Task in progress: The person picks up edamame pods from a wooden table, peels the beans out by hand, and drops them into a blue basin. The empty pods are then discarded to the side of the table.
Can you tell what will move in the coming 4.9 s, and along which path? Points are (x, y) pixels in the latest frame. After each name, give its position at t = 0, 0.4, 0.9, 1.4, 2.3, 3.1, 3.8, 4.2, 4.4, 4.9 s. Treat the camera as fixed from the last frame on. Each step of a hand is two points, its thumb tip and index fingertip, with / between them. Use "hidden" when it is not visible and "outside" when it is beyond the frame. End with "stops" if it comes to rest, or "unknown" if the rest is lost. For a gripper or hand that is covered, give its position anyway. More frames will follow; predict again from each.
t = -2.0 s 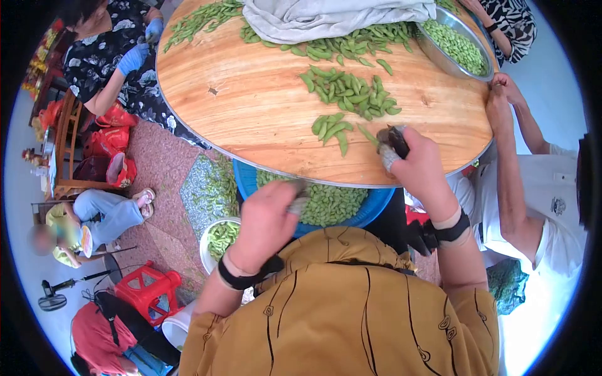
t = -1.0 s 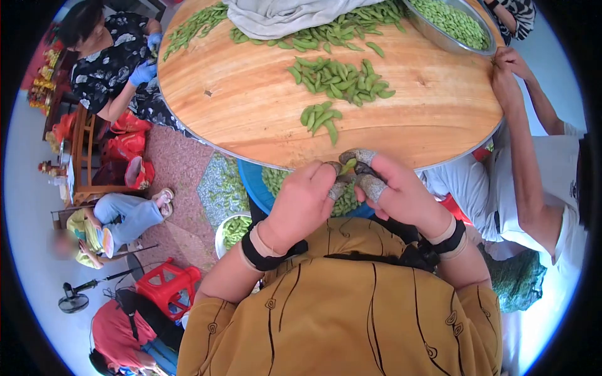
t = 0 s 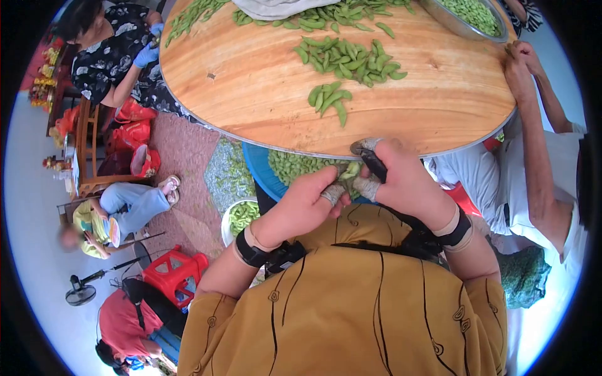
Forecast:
green edamame pod: (350, 172) (342, 186) (333, 179) (331, 170) hidden hidden hidden hidden hidden hidden
green edamame pod: (340, 113) (340, 113) (340, 113) (340, 113) (341, 143) (334, 153) (341, 161) (339, 163) (338, 170) (336, 191)
left hand: (335, 189)/(347, 193) (319, 205)/(338, 203) (324, 183)/(335, 180) (314, 184)/(326, 171) (251, 198)/(253, 191) (319, 182)/(331, 171) (330, 180)/(328, 179) (327, 175)/(328, 176) (324, 188)/(333, 191) (308, 209)/(326, 209)
right hand: (364, 176)/(361, 153) (352, 192)/(362, 174) (354, 193)/(354, 181) (358, 152)/(367, 141) (358, 158)/(362, 143) (355, 184)/(341, 166) (356, 181)/(340, 166) (358, 186)/(340, 169) (357, 183)/(347, 163) (354, 187)/(358, 171)

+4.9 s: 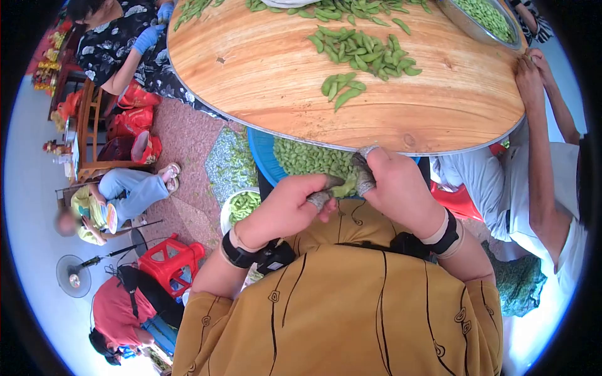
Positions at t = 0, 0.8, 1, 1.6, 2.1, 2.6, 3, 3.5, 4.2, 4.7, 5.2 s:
green edamame pod: (327, 85) (341, 97) (343, 110) (353, 163) (352, 155) (347, 164) (344, 182) hidden hidden hidden hidden
green edamame pod: hidden (344, 117) (344, 117) (344, 117) (344, 117) (344, 117) (344, 117) (344, 117) (338, 130) (355, 144) (360, 156)
left hand: (316, 200)/(335, 202) (327, 99)/(336, 89) (322, 106)/(332, 96) (329, 174)/(340, 164) (335, 170)/(346, 164) (327, 165)/(344, 166) (328, 181)/(345, 184) (274, 207)/(265, 201) (323, 150)/(329, 130) (346, 170)/(355, 155) (350, 170)/(357, 167)
right hand: (364, 181)/(370, 164) (370, 187)/(373, 177) (366, 182)/(370, 171) (372, 173)/(371, 160) (371, 182)/(363, 160) (362, 174)/(352, 154) (354, 190)/(349, 177) (351, 195)/(356, 183) (371, 175)/(370, 162) (382, 173)/(360, 147) (382, 171)/(364, 162)

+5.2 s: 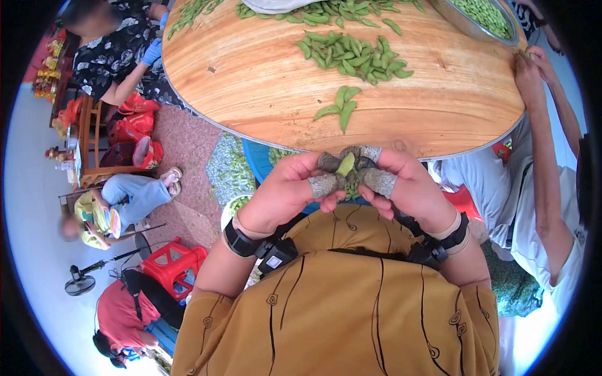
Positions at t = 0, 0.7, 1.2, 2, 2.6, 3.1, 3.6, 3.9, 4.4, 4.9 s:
green edamame pod: (345, 165) (347, 177) (319, 177) (272, 204) hidden hidden hidden hidden hidden hidden
green edamame pod: (327, 111) (327, 111) (327, 111) (327, 111) (326, 112) (341, 150) hidden hidden hidden hidden
green edamame pod: (347, 115) (347, 115) (347, 115) (347, 115) (347, 115) (347, 115) (347, 115) (351, 110) (275, 112) (285, 123)
left hand: (336, 180)/(344, 176) (335, 193)/(347, 192) (298, 199)/(308, 197) (273, 213)/(267, 208) (310, 124)/(317, 115) (317, 170)/(341, 147) (293, 200)/(294, 192) (333, 125)/(333, 114) (275, 128)/(279, 116) (283, 139)/(286, 123)
right hand: (369, 181)/(350, 172) (363, 191)/(357, 177) (354, 195)/(357, 184) (338, 207)/(347, 192) (357, 195)/(365, 182) (355, 178)/(354, 160) (365, 171)/(361, 150) (386, 169)/(381, 148) (420, 142)/(413, 118) (419, 151)/(409, 127)

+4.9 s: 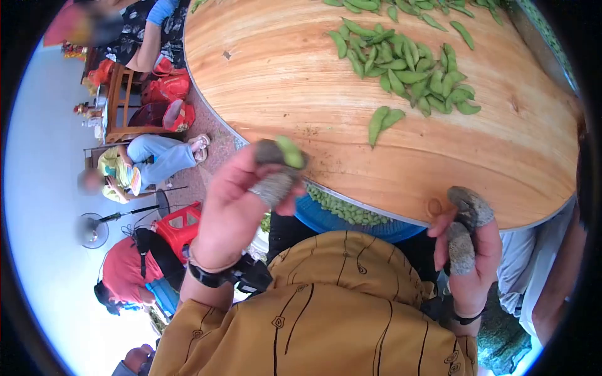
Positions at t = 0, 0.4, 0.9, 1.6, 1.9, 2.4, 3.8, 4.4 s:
green edamame pod: (290, 152) (384, 211) (371, 240) (350, 209) (353, 214) (338, 217) hidden hidden
green edamame pod: (376, 125) (376, 125) (376, 125) (376, 125) (376, 125) (376, 125) (380, 169) (380, 190)
left hand: (282, 176)/(291, 152) (359, 236)/(379, 223) (329, 262)/(351, 256) (326, 228)/(335, 229) (317, 236)/(339, 238) (310, 237)/(329, 212) (344, 198)/(366, 186) (346, 214)/(354, 204)
right hand: (456, 230)/(456, 192) (396, 265)/(397, 209) (383, 272)/(366, 230) (362, 240)/(349, 221) (361, 237)/(369, 213) (360, 255)/(363, 237) (396, 240)/(385, 194) (390, 234)/(370, 196)

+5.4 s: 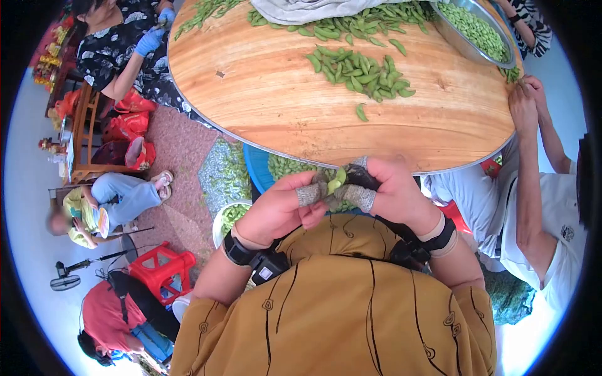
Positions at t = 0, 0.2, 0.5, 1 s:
green edamame pod: (337, 180) (339, 189) (330, 193) (250, 211)
left hand: (322, 186)/(332, 191) (323, 196)/(333, 198) (313, 200)/(324, 194) (243, 211)/(239, 207)
right hand: (344, 199)/(340, 181) (339, 201)/(339, 186) (339, 202)/(350, 187) (352, 155)/(356, 146)

